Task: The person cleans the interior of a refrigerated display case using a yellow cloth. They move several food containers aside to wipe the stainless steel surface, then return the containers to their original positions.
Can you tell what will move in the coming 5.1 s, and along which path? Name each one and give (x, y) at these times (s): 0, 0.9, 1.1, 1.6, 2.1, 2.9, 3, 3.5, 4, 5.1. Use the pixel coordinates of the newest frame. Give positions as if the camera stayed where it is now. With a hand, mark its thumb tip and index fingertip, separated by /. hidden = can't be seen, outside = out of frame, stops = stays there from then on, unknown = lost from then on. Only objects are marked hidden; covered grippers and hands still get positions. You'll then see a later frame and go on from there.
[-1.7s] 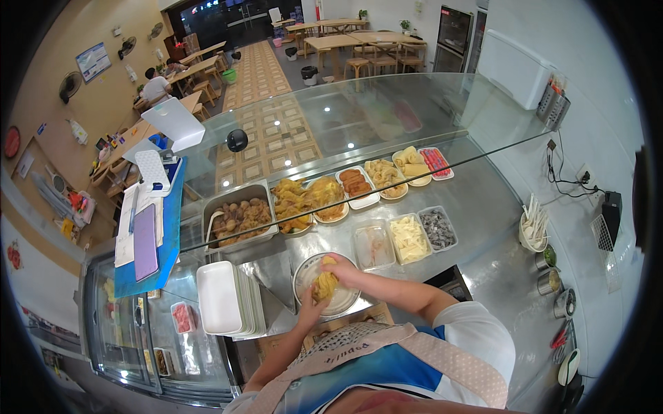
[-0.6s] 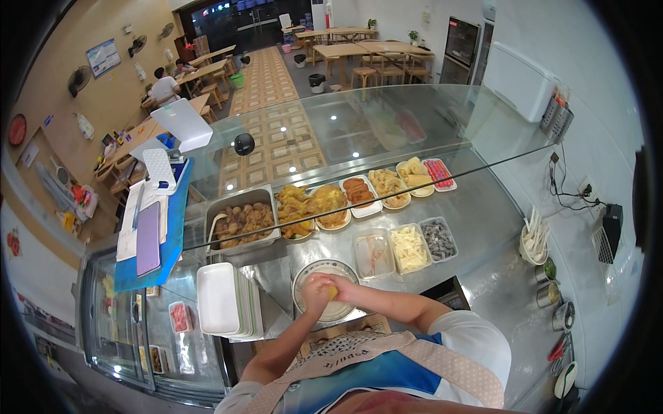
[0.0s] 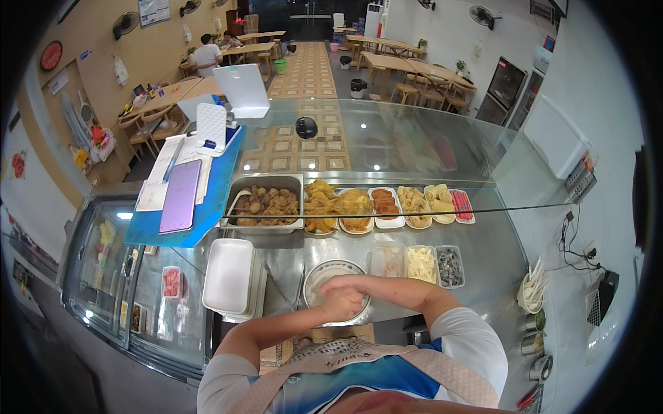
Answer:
yellow cloth: hidden hidden (330, 283) (305, 360) (207, 385) (200, 315) (207, 316) (192, 300) (200, 311) (218, 260)
left hand: (356, 310)/(355, 310) (360, 304)/(359, 302) (359, 294)/(357, 293) (293, 345)/(290, 339) (188, 399)/(187, 396) (167, 343)/(167, 340) (175, 334)/(175, 331) (180, 309)/(182, 310) (173, 307)/(176, 310) (166, 310)/(168, 309)
right hand: (325, 281)/(322, 286) (325, 285)/(328, 287) (326, 269)/(330, 272) (308, 359)/(296, 337) (215, 359)/(213, 348) (205, 323)/(211, 318) (214, 317)/(222, 311) (198, 297)/(203, 296) (200, 305)/(215, 298) (217, 249)/(220, 234)

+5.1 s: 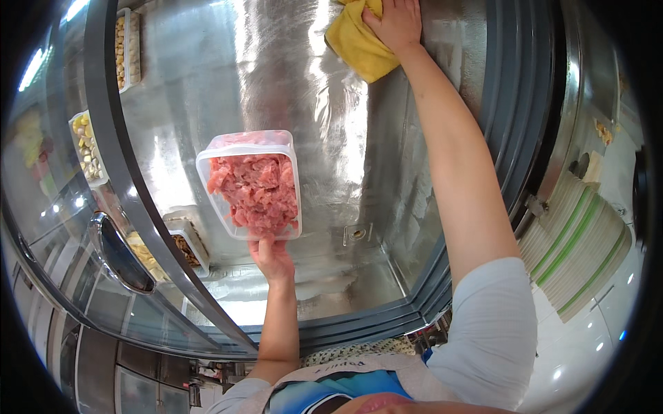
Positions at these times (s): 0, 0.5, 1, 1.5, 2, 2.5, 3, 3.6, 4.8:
yellow cloth: (367, 39) (380, 47) (362, 216) (360, 63) (256, 237) (312, 126) (291, 31) (369, 196) (257, 43)
plastic container of raw pink meat: (254, 188) (263, 197) (282, 242) (308, 270) (315, 304) (309, 289) (288, 252) (286, 251) (293, 248)
left hand: (266, 233)/(256, 215) (271, 243)/(262, 226) (283, 276)/(274, 261) (293, 306)/(288, 293) (295, 330)/(288, 316) (296, 317)/(291, 305) (283, 294)/(279, 284) (282, 286)/(276, 271) (293, 295)/(288, 279)
right hand: (360, 8)/outside (361, 16)/outside (332, 229)/(352, 205) (306, 37)/(322, 5) (247, 264)/(232, 255) (289, 146)/(272, 127) (261, 8)/outside (346, 200)/(361, 176) (242, 7)/outside

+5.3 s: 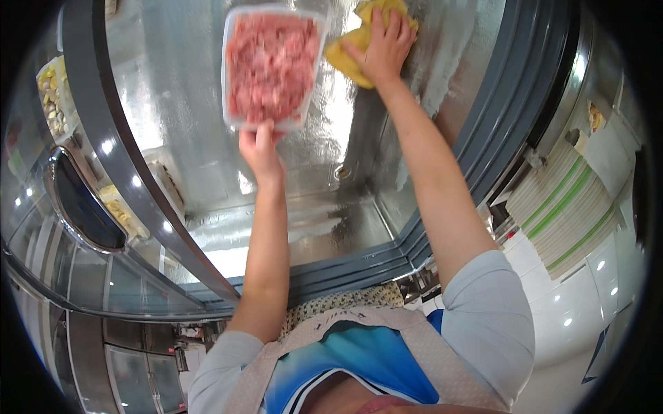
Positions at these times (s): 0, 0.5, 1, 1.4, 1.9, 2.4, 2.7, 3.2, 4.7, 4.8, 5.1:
yellow cloth: (370, 43) (342, 167) (226, 149) (328, 152) (325, 187) (453, 307) (493, 319) (507, 289) hidden hidden hidden
plastic container of raw pink meat: (271, 67) (311, 27) stops
left hand: (267, 122)/(262, 114) (302, 79)/(290, 69) (298, 270)/(289, 255) (297, 295)/(289, 285) (291, 272)/(281, 252) (427, 300)/(446, 280) (475, 288)/(471, 278) (504, 268)/(503, 266) (574, 186)/(574, 189) (571, 186)/(573, 188) (563, 180)/(564, 180)
right hand: (345, 41)/(375, 13) (321, 187)/(337, 154) (213, 179)/(203, 153) (319, 173)/(308, 153) (334, 197)/(343, 163) (472, 322)/(471, 316) (486, 322)/(486, 317) (517, 306)/(518, 303) (565, 133)/(560, 132) (563, 132)/(558, 130) (559, 123)/(555, 122)

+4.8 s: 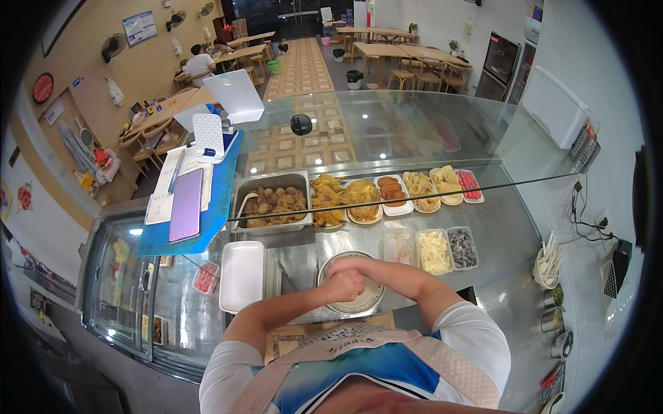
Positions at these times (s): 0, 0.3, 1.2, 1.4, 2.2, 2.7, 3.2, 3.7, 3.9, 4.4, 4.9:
yellow cloth: hidden hidden (341, 269) (352, 267) hidden hidden hidden (341, 327) (302, 379) outside (159, 387)
left hand: (356, 292)/(357, 292) (353, 296)/(354, 295) (329, 259)/(331, 253) (351, 265)/(355, 261) (367, 292)/(366, 292) (364, 292)/(364, 289) (373, 287)/(373, 284) (325, 312)/(322, 303) (276, 370)/(273, 362) outside (156, 394)/(154, 388)
right hand: (334, 272)/(335, 274) (333, 271)/(333, 273) (352, 257)/(355, 260) (353, 248)/(350, 254) (328, 269)/(333, 275) (329, 279)/(336, 280) (336, 280)/(342, 279) (347, 313)/(335, 305) (316, 370)/(316, 367) outside (158, 364)/(155, 360)

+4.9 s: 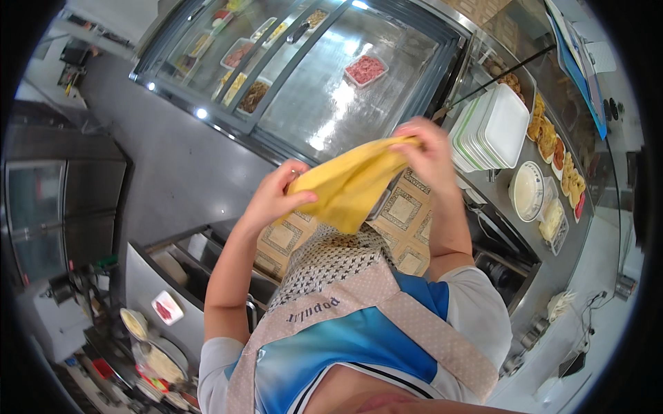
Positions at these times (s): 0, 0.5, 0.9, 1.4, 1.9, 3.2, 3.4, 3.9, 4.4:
yellow cloth: (347, 182) (352, 108) (342, 118) (375, 107) (362, 59) (351, 54) (396, 73) (382, 95) (428, 80)
plastic container of raw pink meat: (365, 70) (365, 70) (365, 70) (365, 74) (330, 86) (317, 113) stops
left hand: (316, 191)/(307, 179) (315, 135)/(318, 133) (330, 107)/(325, 98) (347, 87)/(346, 87) (309, 113)/(308, 112) (291, 132)/(290, 132) (294, 128)/(296, 128) (293, 129)/(295, 128) (291, 131)/(288, 130)
right hand: (392, 147)/(396, 139) (379, 156)/(377, 154) (357, 133)/(379, 132) (365, 103)/(393, 99) (355, 48)/(373, 40) (352, 51)/(358, 40) (401, 64)/(412, 60) (379, 101)/(386, 87) (429, 65)/(436, 53)

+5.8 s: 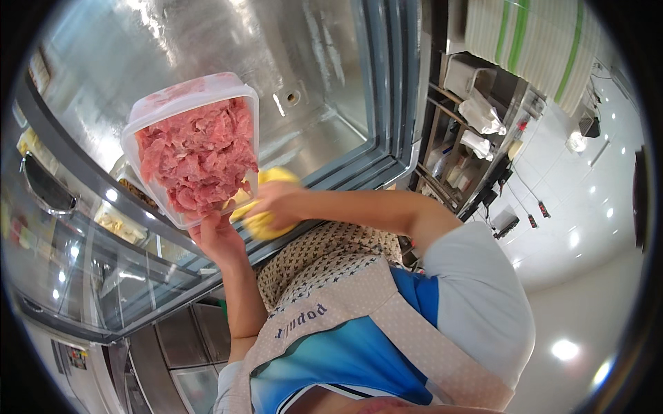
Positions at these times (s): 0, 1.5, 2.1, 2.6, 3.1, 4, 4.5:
yellow cloth: (267, 204) hidden hidden hidden hidden (147, 244) (157, 247)
plastic container of raw pink meat: (195, 150) outside hidden hidden hidden hidden hidden
left hand: (211, 211)/(200, 196) outside unknown

